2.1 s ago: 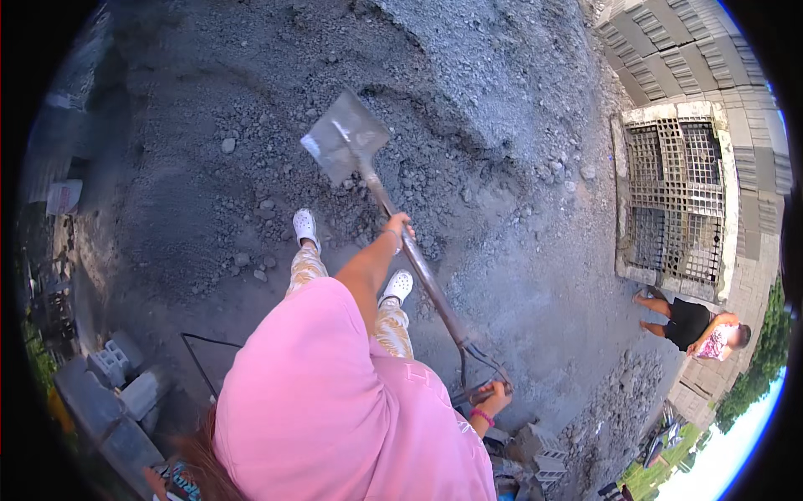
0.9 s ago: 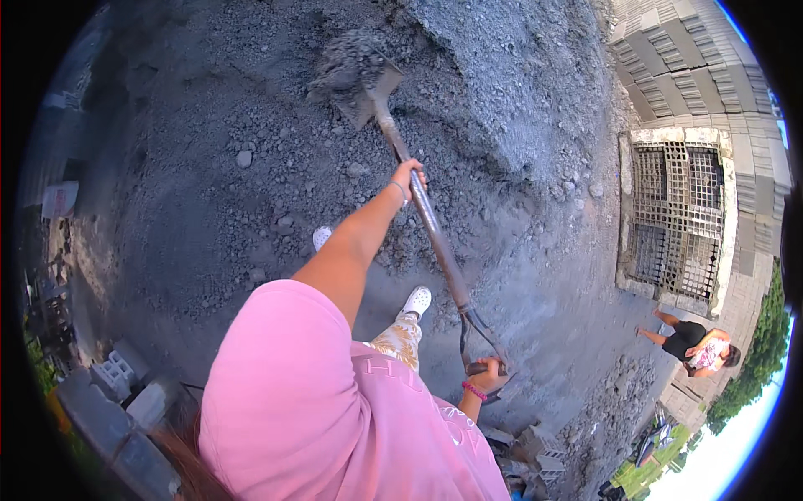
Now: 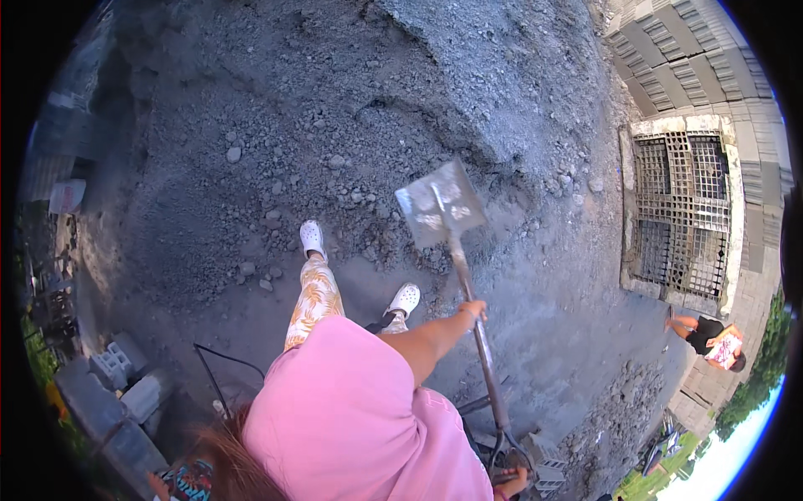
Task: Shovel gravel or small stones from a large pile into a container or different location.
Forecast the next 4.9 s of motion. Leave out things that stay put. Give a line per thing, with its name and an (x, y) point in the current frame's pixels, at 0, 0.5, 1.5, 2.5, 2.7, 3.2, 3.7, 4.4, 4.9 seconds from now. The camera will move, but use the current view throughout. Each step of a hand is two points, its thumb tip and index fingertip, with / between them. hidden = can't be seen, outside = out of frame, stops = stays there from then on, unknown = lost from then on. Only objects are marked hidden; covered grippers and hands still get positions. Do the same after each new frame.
metal shovel with D-handle: (474, 313) (412, 205) (316, 242) (357, 171) (321, 172) (258, 205) (506, 350) (382, 190) (217, 216)
left hand: (485, 304)/(483, 308) (421, 186)/(418, 187) (308, 215)/(308, 217) (361, 149)/(361, 151) (324, 147)/(323, 150) (246, 164)/(245, 168) (521, 354)/(516, 358) (389, 169)/(387, 172) (192, 169)/(191, 175)
right hand: (521, 466)/(520, 469) (493, 349)/(494, 352) (438, 350)/(442, 348) (449, 305)/(454, 305) (424, 308)/(427, 308) (383, 316)/(390, 312) outside (477, 331)/(483, 332) (309, 307)/(315, 299)

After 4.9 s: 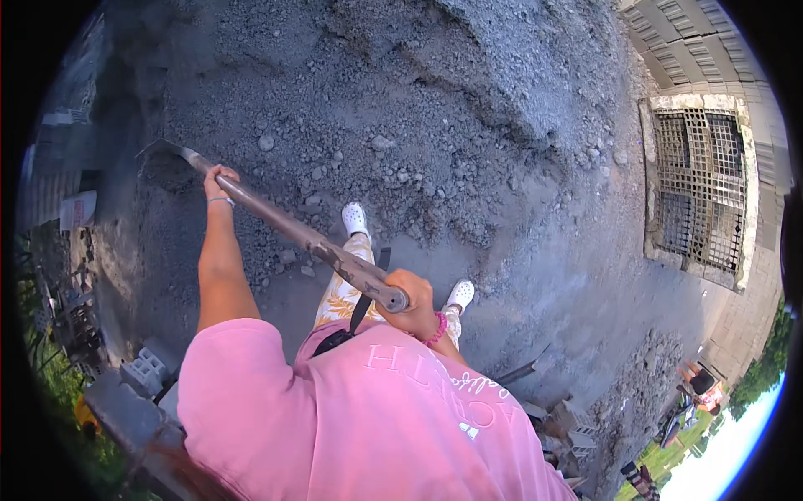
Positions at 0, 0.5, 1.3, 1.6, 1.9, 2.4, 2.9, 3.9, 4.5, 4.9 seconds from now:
metal shovel with D-handle: (263, 210) (485, 292) (460, 280) (383, 225) (286, 233) (523, 332) (445, 243) (401, 260) (494, 311) (420, 263)
left hand: (220, 165)/(219, 171) (483, 272)/(481, 274) (462, 266)/(460, 266) (376, 197)/(374, 199) (222, 170)/(222, 174) (526, 312)/(525, 318) (438, 215)/(438, 219) (379, 216)/(377, 221) (495, 295)/(497, 300) (414, 235)/(414, 239)
right hand: (385, 294)/(392, 286) (560, 400)/(563, 400) (525, 400)/(530, 400) (492, 340)/(497, 336) (413, 331)/(419, 326) (594, 429)/(594, 431) (533, 341)/(537, 342) (501, 347)/(506, 343) (578, 415)/(578, 419) (511, 369)/(514, 370)

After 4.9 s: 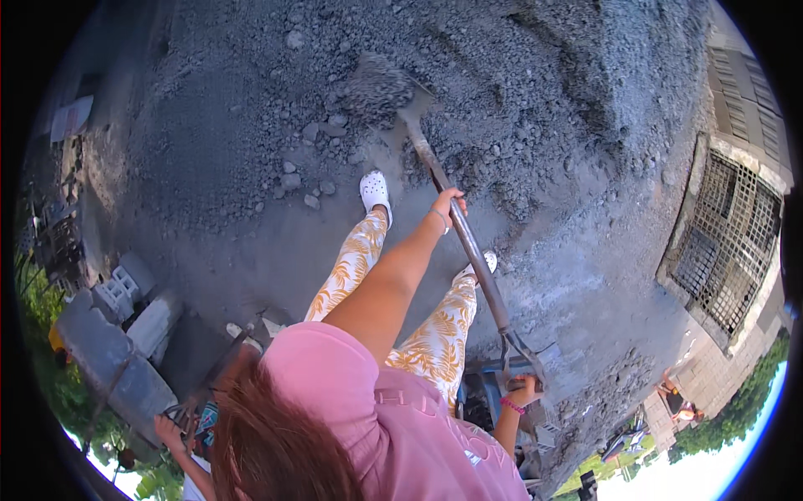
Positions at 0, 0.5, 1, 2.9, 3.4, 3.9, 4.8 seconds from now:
metal shovel with D-handle: (462, 228) (295, 211) (542, 317) (536, 312) (463, 239) (439, 242) (492, 321)
left hand: (460, 191)/(458, 196) (227, 119)/(228, 124) (545, 295)/(544, 300) (536, 266)/(532, 267) (445, 192)/(443, 193) (435, 205)/(433, 207) (498, 299)/(495, 302)
right hand: (529, 373)/(532, 374) (428, 339)/(443, 333) (582, 431)/(585, 431) unknown

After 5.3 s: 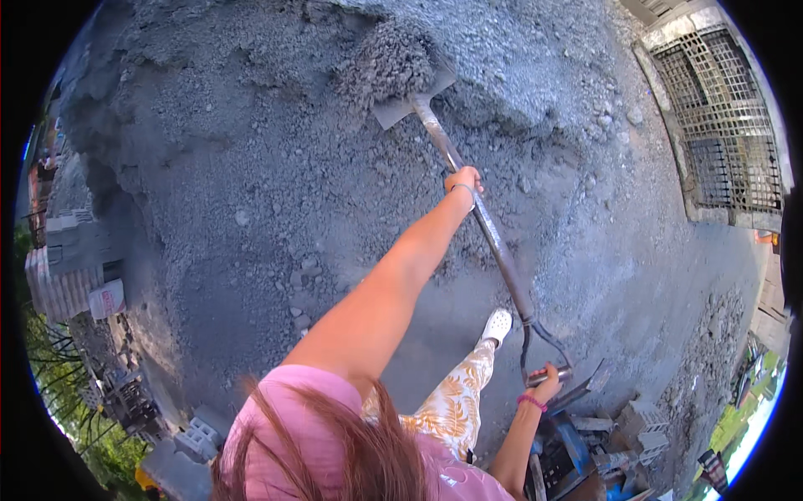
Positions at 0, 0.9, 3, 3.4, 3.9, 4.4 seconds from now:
metal shovel with D-handle: (479, 210) (311, 309) (357, 312) (626, 336) (468, 243) (286, 258)
left hand: (480, 175)/(479, 178) (231, 258)/(235, 265) (294, 267)/(295, 271) (624, 310)/(622, 314) (464, 217)/(461, 220) (253, 213)/(255, 217)
right hand: (552, 364)/(555, 368) (452, 367)/(457, 352) (496, 366)/(502, 360) (690, 448)/(691, 450) (587, 370)/(594, 368) (475, 349)/(481, 349)

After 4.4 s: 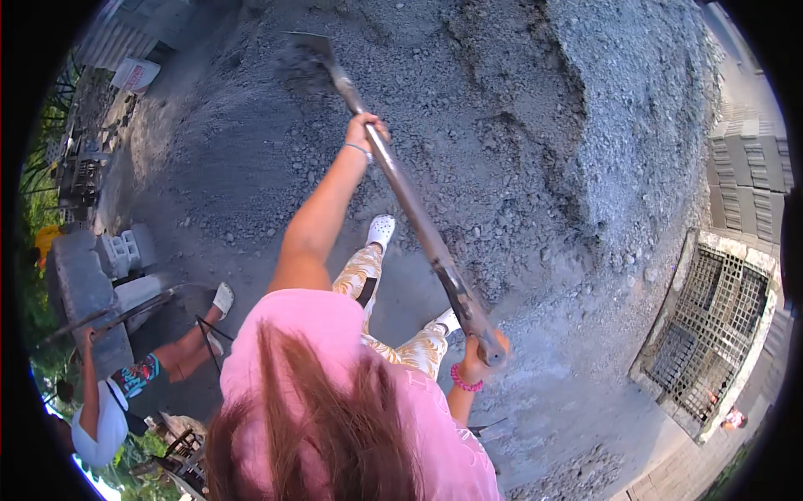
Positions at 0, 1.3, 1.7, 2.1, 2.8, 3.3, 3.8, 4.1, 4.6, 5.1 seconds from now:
metal shovel with D-handle: (391, 173) (421, 242) (345, 170) (432, 247) (517, 276) (478, 232) (425, 239) (481, 352) (532, 261) (506, 236)
left hand: (376, 118)/(375, 122) (426, 225)/(423, 224) (317, 109)/(318, 112) (423, 202)/(418, 204) (529, 278)/(526, 279) (484, 202)/(480, 204) (414, 183)/(408, 187) (493, 340)/(490, 342) (537, 251)/(535, 252) (513, 207)/(510, 208)
right hand: (474, 336)/(482, 338) (454, 388)/(454, 392) (419, 296)/(427, 297) (482, 371)/(489, 372) (484, 431)/(481, 436) (477, 398)/(480, 400) (486, 374)/(491, 374) (461, 477)/(460, 479) (511, 413)/(511, 416) (489, 390)/(496, 392)

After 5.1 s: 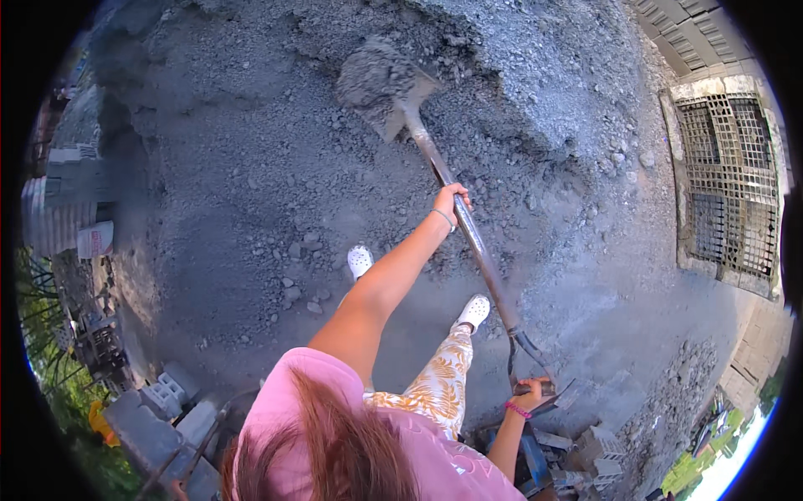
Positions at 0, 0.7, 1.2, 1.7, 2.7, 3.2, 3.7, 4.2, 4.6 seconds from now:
metal shovel with D-handle: (464, 220) (416, 277) (535, 324) (412, 197) (511, 340) (393, 206) (303, 238) (274, 264) (517, 341)
left hand: (457, 186)/(455, 189) (401, 242)/(399, 247) (540, 306)/(538, 309) (409, 165)/(406, 168) (520, 327)/(518, 331) (388, 179)/(388, 184) (289, 210)/(289, 213) (242, 226)/(242, 231) (520, 323)/(520, 326)
right hand: (528, 377)/(536, 374) (527, 389)/(531, 387) (560, 472)/(561, 471) (493, 357)/(503, 354) (581, 460)/(581, 459) (510, 320)/(517, 318) (445, 363)/(453, 359) (447, 351)/(454, 344) (601, 453)/(602, 454)

